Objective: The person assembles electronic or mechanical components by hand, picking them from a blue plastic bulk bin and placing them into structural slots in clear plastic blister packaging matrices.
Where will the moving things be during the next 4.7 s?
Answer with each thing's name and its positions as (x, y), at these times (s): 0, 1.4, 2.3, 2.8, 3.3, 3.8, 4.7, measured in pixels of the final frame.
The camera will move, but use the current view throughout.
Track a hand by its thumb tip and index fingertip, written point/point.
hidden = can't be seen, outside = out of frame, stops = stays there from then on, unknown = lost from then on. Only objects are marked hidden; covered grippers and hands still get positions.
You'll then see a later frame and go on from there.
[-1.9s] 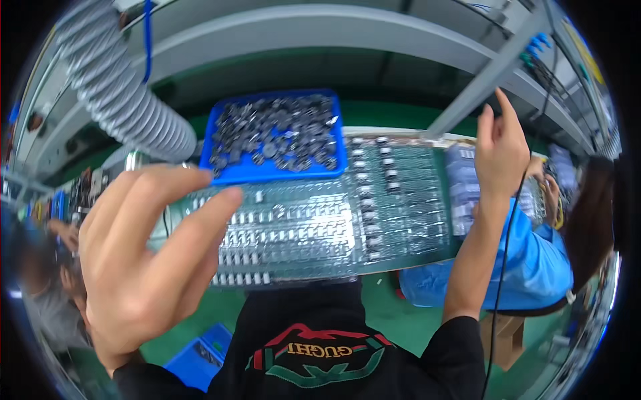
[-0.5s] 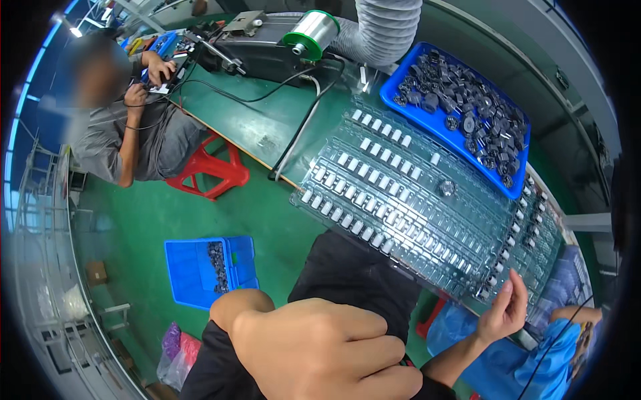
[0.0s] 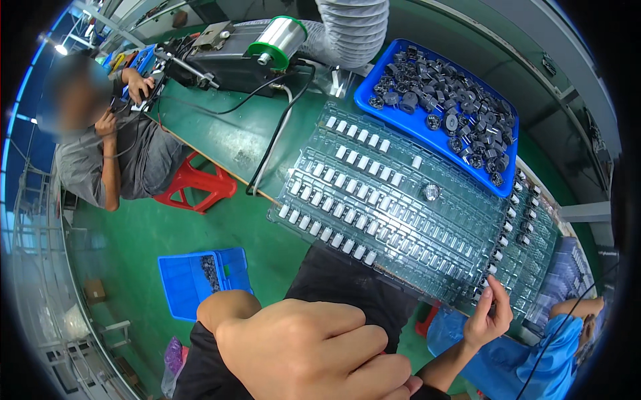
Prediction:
round grey plug housing: (432, 192) (432, 192) (432, 192) (432, 192) (436, 189) (436, 177) (445, 204)
small white cylindrical component: hidden (478, 273) (486, 273) (487, 269) (506, 243) (486, 208) (467, 211)
left hand: (398, 379)/(366, 373) (359, 235)/(372, 242) (343, 314)/(356, 301) (394, 197)/(422, 175) (425, 197)/(441, 172) (419, 158)/(436, 151) (423, 215)/(439, 183)
right hand: (486, 290)/(490, 278) (461, 286)/(471, 240) (457, 273)/(457, 256) (456, 267)/(464, 243) (473, 241)/(483, 217) (453, 233)/(475, 199) (433, 235)/(462, 208)

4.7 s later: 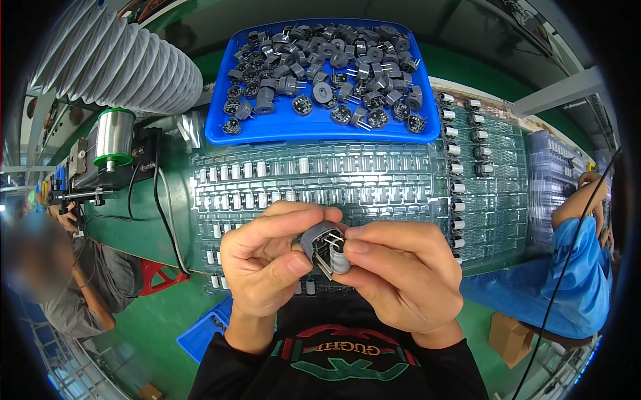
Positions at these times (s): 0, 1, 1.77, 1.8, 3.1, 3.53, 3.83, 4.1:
round grey plug housing: (320, 243) (336, 236) (483, 195) (483, 194) (479, 191) (485, 188) stops
small white cylindrical component: (340, 260) (348, 249) hidden hidden hidden (485, 185) (488, 191) (488, 191)
left hand: (299, 270)/(309, 212) (332, 254)/(330, 212) (297, 148)/(303, 123) (294, 147)/(301, 122) (327, 85)/(318, 59) (313, 99)/(312, 78) (277, 87)/(279, 71) (282, 93)/(280, 82)
right hand: (338, 268)/(346, 238) (356, 263)/(367, 232) (487, 199)/(491, 191) (485, 198)/(489, 190) (479, 192)/(481, 184) (487, 191)/(490, 179) (410, 213)/(406, 196) (307, 214)/(304, 189)

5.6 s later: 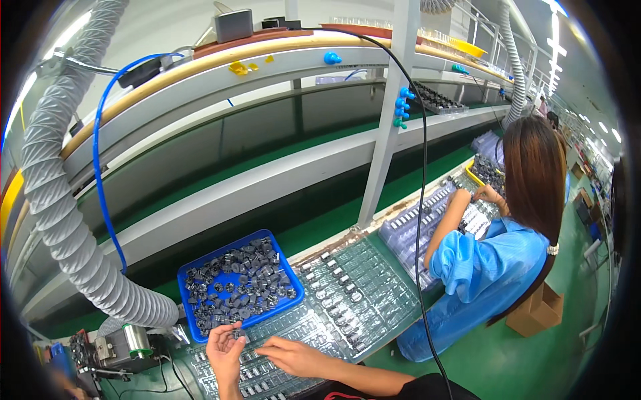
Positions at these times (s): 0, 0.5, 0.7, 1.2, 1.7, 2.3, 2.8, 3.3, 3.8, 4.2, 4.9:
round grey plug housing: (238, 333) (242, 331) (245, 333) (256, 351) (253, 365) (253, 354) (261, 365) (265, 370) (267, 371) (269, 367) (304, 357)
small white cylindrical component: hidden (290, 359) (290, 360) (302, 378) (287, 379) (273, 365) (274, 368) (271, 371) (272, 371) (273, 368) (338, 325)
left hand: (243, 338)/(229, 323) (255, 337)/(243, 321) (254, 339)/(242, 322) (260, 359)/(249, 341) (265, 375)/(243, 350) (249, 369)/(241, 345) (250, 379)/(249, 363) (255, 381)/(254, 369) (259, 383)/(252, 377) (267, 382)/(258, 373) (295, 363)/(293, 350)
right hand: (270, 361)/(257, 351) (290, 367)/(283, 353) (289, 369)/(283, 355) (300, 385)/(295, 371) (288, 388)/(280, 370) (275, 377)/(269, 355) (274, 377)/(272, 357) (275, 376)/(271, 364) (279, 373)/(271, 364) (285, 370)/(271, 363) (318, 360)/(309, 355)

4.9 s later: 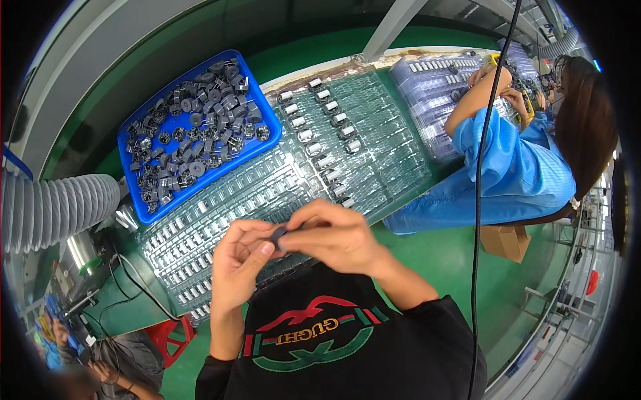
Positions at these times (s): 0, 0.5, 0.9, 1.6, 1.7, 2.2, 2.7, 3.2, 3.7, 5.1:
clear plastic blister tray: (235, 238) (235, 238) (235, 238) (235, 238) (235, 238) (235, 238) (235, 238) (237, 234) (247, 245) (242, 191)
round grey plug housing: (279, 237) (362, 159) (359, 150) (361, 159) stops
small white cylindrical component: (330, 187) (363, 158) stops
left hand: (268, 246)/(263, 225) (181, 227)/(178, 217) (151, 194)/(146, 182) (180, 131)/(176, 120) (180, 135)/(175, 126) (175, 161)/(177, 146) (162, 202)/(156, 187) (157, 245)/(145, 227) (165, 244)/(159, 239) (175, 264)/(185, 258)
right hand: (299, 241)/(288, 234) (368, 159)/(366, 152) (368, 158)/(365, 148) (289, 224)/(284, 215) (272, 237)/(265, 227) (207, 250)/(200, 232) (232, 273)/(226, 258) (316, 253)/(312, 274) (322, 270)/(315, 282) (324, 215)/(323, 166)

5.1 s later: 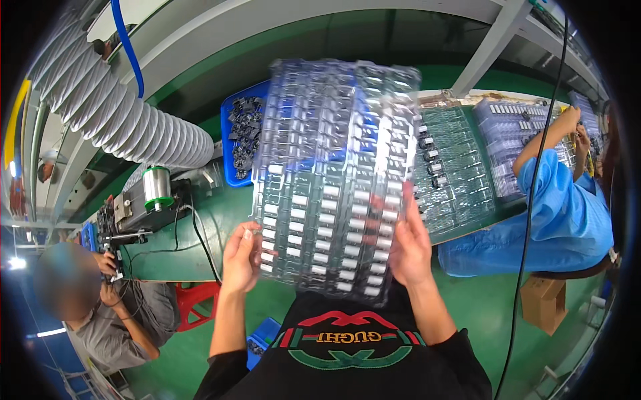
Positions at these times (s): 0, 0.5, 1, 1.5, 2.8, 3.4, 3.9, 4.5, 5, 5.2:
clear plastic blister tray: (335, 180) (313, 190) (332, 178) (326, 221) (299, 229) (305, 220) stops
left hand: (248, 226)/(259, 226) (222, 211)/(259, 193) (256, 197)/(268, 164) (212, 255)/(263, 211) (211, 264)/(207, 262) (221, 264)/(216, 263) (300, 177)/(307, 159) (293, 161)/(292, 142) stops
right hand: (403, 216)/(409, 177) (408, 228)/(400, 190) (467, 201)/(428, 181) (464, 214)/(442, 196) (360, 220)/(378, 187) (356, 211)/(377, 184) (366, 212)/(373, 184) (365, 203)/(364, 185) (371, 194)/(365, 187) (369, 192)/(363, 186)

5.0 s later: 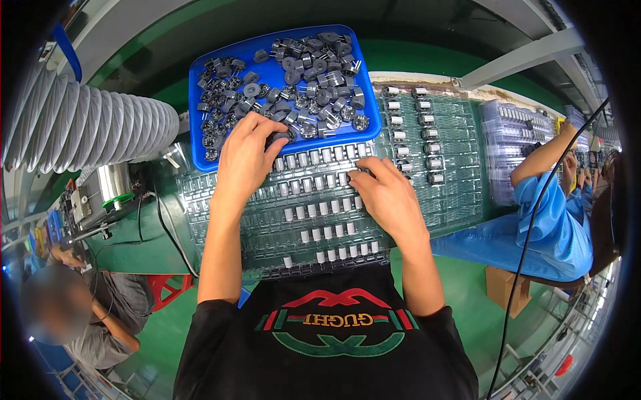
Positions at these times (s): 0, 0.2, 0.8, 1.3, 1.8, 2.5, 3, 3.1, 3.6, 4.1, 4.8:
round grey plug housing: (280, 138) (279, 133) (279, 158) (285, 166) (307, 204) (332, 235) (336, 245) (337, 245) (330, 222) (375, 212) (362, 228)
small white cylindrical component: hidden hidden (350, 180) (353, 193) (356, 209) (344, 253) (348, 259) (349, 260) (339, 230) (380, 213) (364, 231)
left hand: (283, 141)/(281, 126) (280, 140)/(280, 124) (265, 170)/(274, 133) (265, 183)/(275, 141) (286, 216)/(312, 174) (316, 256)/(337, 204) (321, 268)/(340, 212) (322, 269)/(342, 212) (326, 243)/(336, 201) (358, 243)/(371, 201) (354, 236)/(366, 208)
right hand: (364, 185)/(358, 176) (363, 184)/(356, 176) (360, 191)/(352, 178) (353, 198)/(351, 186) (351, 226)/(356, 190) (342, 264)/(348, 233) (346, 268)/(351, 237) (346, 267)/(353, 237) (342, 246)/(349, 220) (381, 220)/(383, 209) (375, 239)/(377, 229)

